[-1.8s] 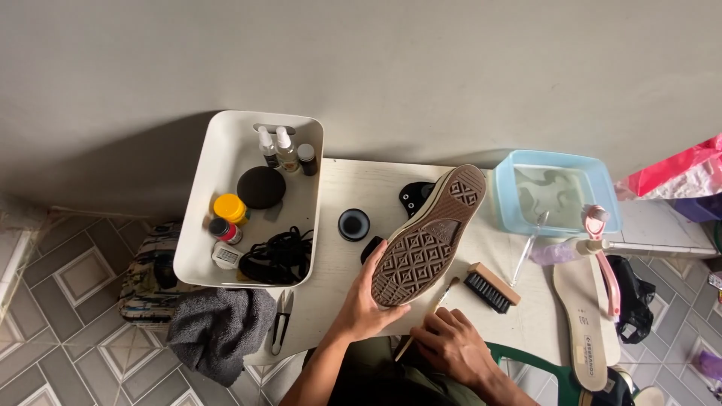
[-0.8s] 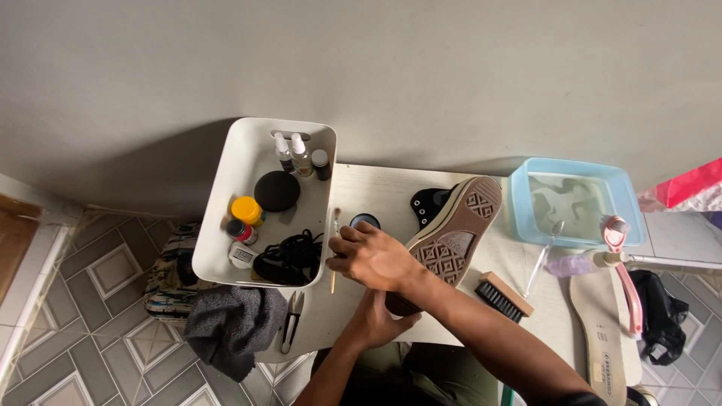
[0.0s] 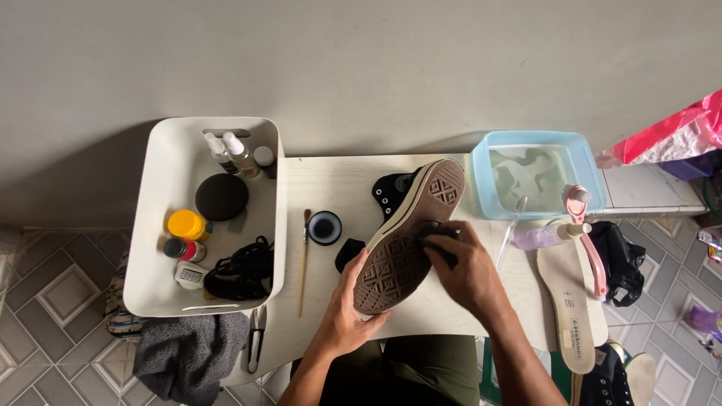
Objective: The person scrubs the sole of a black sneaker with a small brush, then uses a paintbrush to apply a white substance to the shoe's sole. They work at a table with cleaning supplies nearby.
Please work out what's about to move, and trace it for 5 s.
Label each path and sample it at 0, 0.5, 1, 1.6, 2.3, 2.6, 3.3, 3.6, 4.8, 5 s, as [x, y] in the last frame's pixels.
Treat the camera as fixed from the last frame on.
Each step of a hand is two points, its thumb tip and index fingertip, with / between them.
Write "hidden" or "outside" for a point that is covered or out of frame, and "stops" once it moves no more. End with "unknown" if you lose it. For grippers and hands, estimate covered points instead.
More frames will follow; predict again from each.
wooden shoe brush with black bristles: [464, 284] [464, 284] [463, 266] [237, 224] [253, 213] stops
round black sponge pad: [438, 240] [485, 275] [489, 277] [242, 213] [451, 221] [442, 239] [452, 228] [462, 208] [452, 201] [424, 232]
right hand: [429, 252]/[425, 238] [461, 275]/[481, 246] [470, 292]/[483, 261] [259, 222]/[235, 215] [440, 226]/[451, 203] [433, 241]/[431, 219] [441, 227]/[439, 216] [445, 212]/[444, 201] [445, 198]/[441, 189] [409, 229]/[406, 221]

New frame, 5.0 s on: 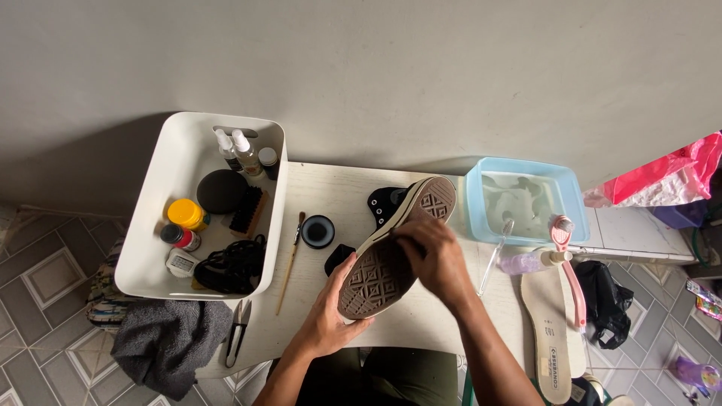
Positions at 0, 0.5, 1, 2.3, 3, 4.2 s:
black high-top sneaker with brown sole: [391, 248] [394, 248] [393, 249] [390, 249] [402, 238] [399, 243]
round black sponge pad: [411, 245] [431, 222] [442, 201] [437, 200] [358, 276] [364, 292]
right hand: [397, 241]/[395, 232] [423, 218]/[417, 211] [435, 199]/[426, 189] [436, 222]/[427, 201] [370, 309]/[347, 287] [382, 314]/[362, 303]

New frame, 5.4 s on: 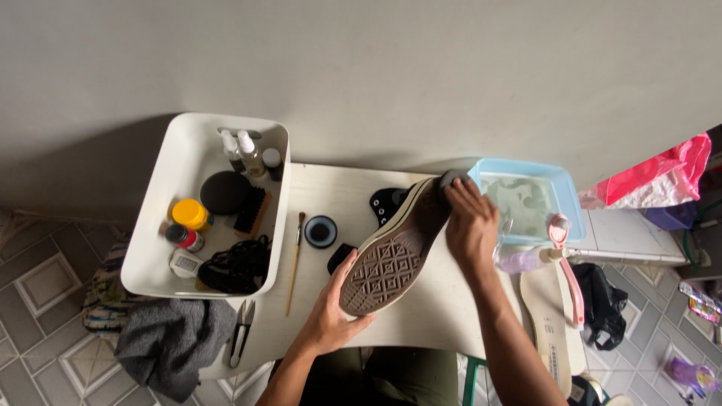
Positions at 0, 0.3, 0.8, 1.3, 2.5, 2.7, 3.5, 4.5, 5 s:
round black sponge pad: [453, 185] [443, 200] [443, 202] [457, 218] [347, 230] [327, 227] [334, 222] [465, 199] [462, 216]
right hand: [458, 207]/[444, 188] [446, 219]/[436, 203] [437, 204]/[439, 193] [457, 217]/[454, 206] [341, 233]/[333, 222] [325, 229]/[318, 223] [325, 224]/[325, 221] [459, 199]/[459, 194] [454, 214]/[451, 205]

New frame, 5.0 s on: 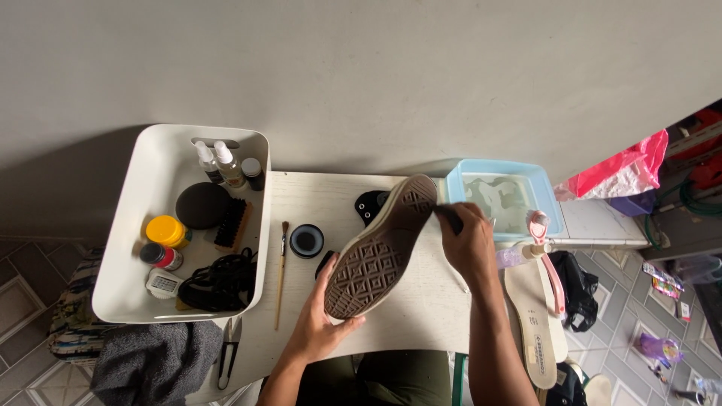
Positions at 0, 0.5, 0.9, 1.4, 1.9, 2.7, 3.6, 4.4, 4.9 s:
round black sponge pad: [448, 218] [427, 209] [411, 239] [403, 263] [370, 284] [338, 294] [343, 282] [369, 297] [370, 294]
right hand: [440, 216]/[437, 207] [423, 220]/[418, 204] [412, 262]/[401, 246] [404, 276]/[394, 268] [381, 304]/[359, 294] [352, 302]/[325, 281] [361, 296]/[337, 277] [375, 325]/[352, 315] [384, 318]/[360, 310]

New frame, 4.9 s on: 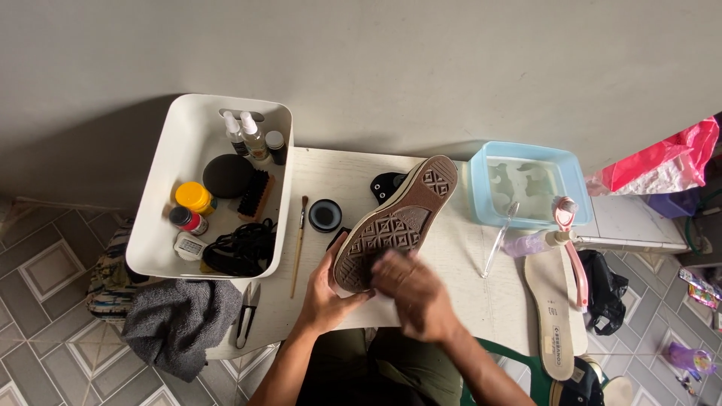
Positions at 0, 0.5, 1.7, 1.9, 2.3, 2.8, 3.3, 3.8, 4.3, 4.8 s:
round black sponge pad: [384, 268] [407, 224] [430, 213] [386, 250] [385, 252] [406, 228] [429, 229] [400, 228] [387, 251] [389, 254]
right hand: [396, 292]/[373, 283] [412, 245]/[391, 225] [436, 233]/[420, 210] [389, 282]/[364, 266] [393, 283]/[365, 269] [418, 240]/[395, 237] [438, 252]/[422, 231] [412, 252]/[386, 241] [404, 276]/[376, 265] [396, 276]/[380, 258]

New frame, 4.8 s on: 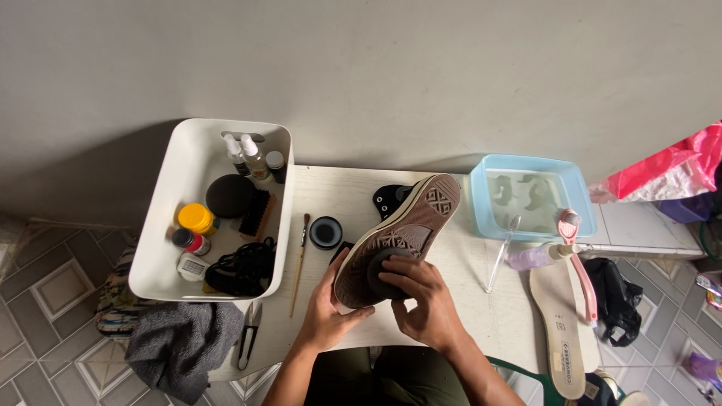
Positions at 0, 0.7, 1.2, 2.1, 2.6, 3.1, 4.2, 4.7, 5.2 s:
round black sponge pad: [389, 273] [405, 260] [431, 241] [424, 237] [444, 248] [410, 313] [365, 285] [394, 250] [370, 262]
right hand: [397, 295]/[380, 277] [384, 273]/[398, 257] [419, 239]/[425, 229] [416, 240]/[418, 230] [439, 249]/[436, 240] [398, 322]/[391, 311] [352, 291]/[351, 289] [386, 253]/[381, 245] [363, 259]/[361, 259]

